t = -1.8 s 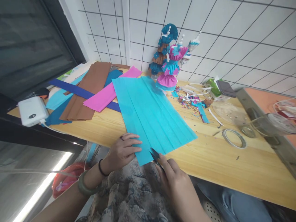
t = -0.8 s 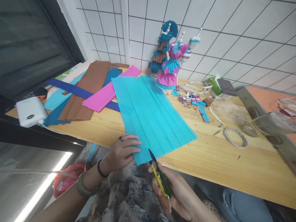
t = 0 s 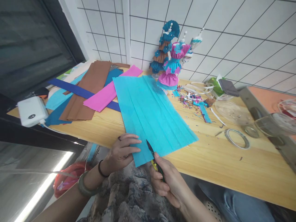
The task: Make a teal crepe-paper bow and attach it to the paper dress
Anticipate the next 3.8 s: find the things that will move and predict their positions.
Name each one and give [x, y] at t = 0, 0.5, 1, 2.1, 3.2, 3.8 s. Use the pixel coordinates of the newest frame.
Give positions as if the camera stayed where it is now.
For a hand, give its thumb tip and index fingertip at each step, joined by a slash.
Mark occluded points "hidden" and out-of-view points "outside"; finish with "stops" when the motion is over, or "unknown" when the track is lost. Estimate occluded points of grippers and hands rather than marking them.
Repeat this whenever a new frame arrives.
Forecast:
yellow and dark green thread snips: [155, 161] [154, 160] [153, 158] [150, 149] [150, 146] [161, 164]
left hand: [134, 150]/[142, 152] [134, 150]/[141, 152] [134, 150]/[142, 152] [133, 149]/[141, 152] [122, 130]/[118, 120] [132, 121]/[140, 120]
right hand: [153, 153]/[157, 171] [152, 150]/[156, 171] [150, 149]/[156, 169] [147, 141]/[151, 158] [147, 140]/[153, 158] [162, 170]/[163, 179]

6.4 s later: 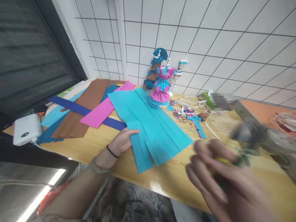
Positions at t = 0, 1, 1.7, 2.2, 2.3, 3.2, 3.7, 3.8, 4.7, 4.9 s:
yellow and dark green thread snips: [234, 160] [161, 159] [157, 153] [156, 149] [156, 149] [155, 146] stops
left hand: [141, 131]/[145, 125] [146, 137]/[147, 126] [146, 140]/[148, 128] [147, 140]/[148, 127] [147, 140]/[149, 128] [148, 142]/[149, 127] [148, 143]/[150, 127] [148, 143]/[150, 127] [145, 135]/[147, 126] [142, 129]/[145, 124]
right hand: [194, 169]/[195, 167] [159, 150]/[153, 157] [156, 142]/[152, 156] [155, 140]/[154, 154] [154, 140]/[154, 155] [153, 137]/[152, 152] [152, 136]/[152, 150] [152, 136]/[151, 150] stops

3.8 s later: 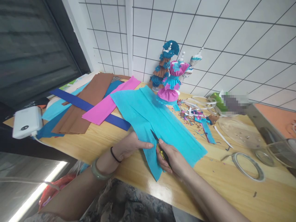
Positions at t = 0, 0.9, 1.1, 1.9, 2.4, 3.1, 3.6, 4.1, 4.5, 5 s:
yellow and dark green thread snips: [160, 149] [160, 148] [160, 148] [159, 146] [158, 143] [156, 142] [155, 141] [154, 139] [153, 138] [152, 137]
left hand: [154, 147]/[156, 128] [151, 137]/[154, 127] [148, 130]/[151, 124] [151, 137]/[151, 124] [151, 137]/[150, 124] [148, 133]/[149, 126] [147, 131]/[146, 123] [147, 131]/[147, 124] stops
right hand: [159, 138]/[157, 154] [156, 138]/[160, 154] [156, 138]/[159, 154] [155, 137]/[163, 157] [155, 135]/[160, 153] [154, 134]/[156, 148] [152, 132]/[153, 145] [151, 131]/[152, 145] [149, 131]/[151, 144] [147, 129]/[150, 142]

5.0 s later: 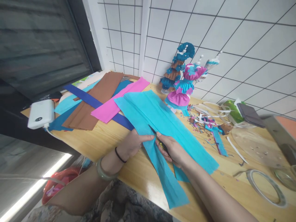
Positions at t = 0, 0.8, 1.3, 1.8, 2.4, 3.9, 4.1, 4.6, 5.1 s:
teal crepe-paper sheet: [163, 133] [164, 133] [163, 131] [163, 131] [163, 130] [168, 136] [169, 137] [181, 150] [188, 152]
yellow and dark green thread snips: [160, 141] [161, 141] [159, 138] [158, 138] [156, 135] [204, 143] [208, 148] [241, 158] [220, 157]
left hand: [156, 136]/[157, 128] [151, 130]/[152, 123] [151, 131]/[152, 126] [152, 131]/[152, 127] [152, 133]/[152, 127] [145, 127]/[147, 129] [139, 123]/[141, 124] [144, 126]/[148, 124] [158, 141]/[159, 136]
right hand: [155, 132]/[157, 146] [158, 133]/[159, 147] [155, 130]/[159, 145] [154, 129]/[160, 146] [152, 127]/[162, 145] [201, 141]/[201, 144] [197, 148]/[203, 146] [226, 158]/[229, 161] unknown

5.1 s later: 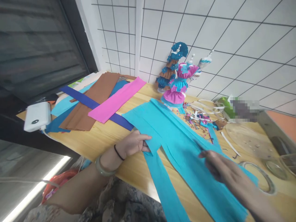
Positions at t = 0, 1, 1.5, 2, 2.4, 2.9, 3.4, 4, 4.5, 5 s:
teal crepe-paper sheet: [183, 148] [182, 143] [181, 142] [180, 142] [181, 142] [180, 140] [180, 140] stops
yellow and dark green thread snips: [214, 151] [169, 151] [167, 148] [167, 147] [166, 147] [165, 145] [164, 143] [161, 141] stops
left hand: [154, 138]/[155, 134] [156, 142]/[158, 136] [157, 142]/[158, 135] [157, 143]/[157, 136] [157, 143]/[157, 136] [157, 143]/[158, 135] [157, 144]/[157, 135] [159, 143]/[158, 135] [159, 143]/[158, 136] [155, 135]/[155, 134]

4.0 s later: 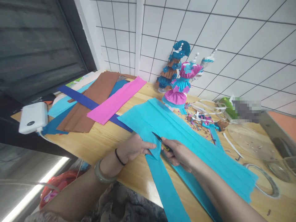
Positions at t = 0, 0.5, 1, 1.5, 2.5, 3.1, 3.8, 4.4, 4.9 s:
yellow and dark green thread snips: [164, 144] [163, 143] [162, 142] [162, 141] [159, 137] [157, 136] [157, 135] stops
left hand: [161, 146]/[160, 138] [161, 146]/[160, 138] [157, 138]/[157, 136] [154, 135]/[153, 130] [154, 137]/[153, 127] [154, 137]/[154, 128] [154, 137]/[154, 126] [151, 137]/[154, 129] [145, 128]/[147, 124]
right hand: [161, 138]/[163, 150] [159, 136]/[163, 148] [159, 136]/[166, 147] [158, 136]/[162, 147] [155, 133]/[159, 145] [154, 131]/[160, 143] [153, 130]/[157, 142] [153, 130]/[156, 142] [151, 130]/[156, 140]

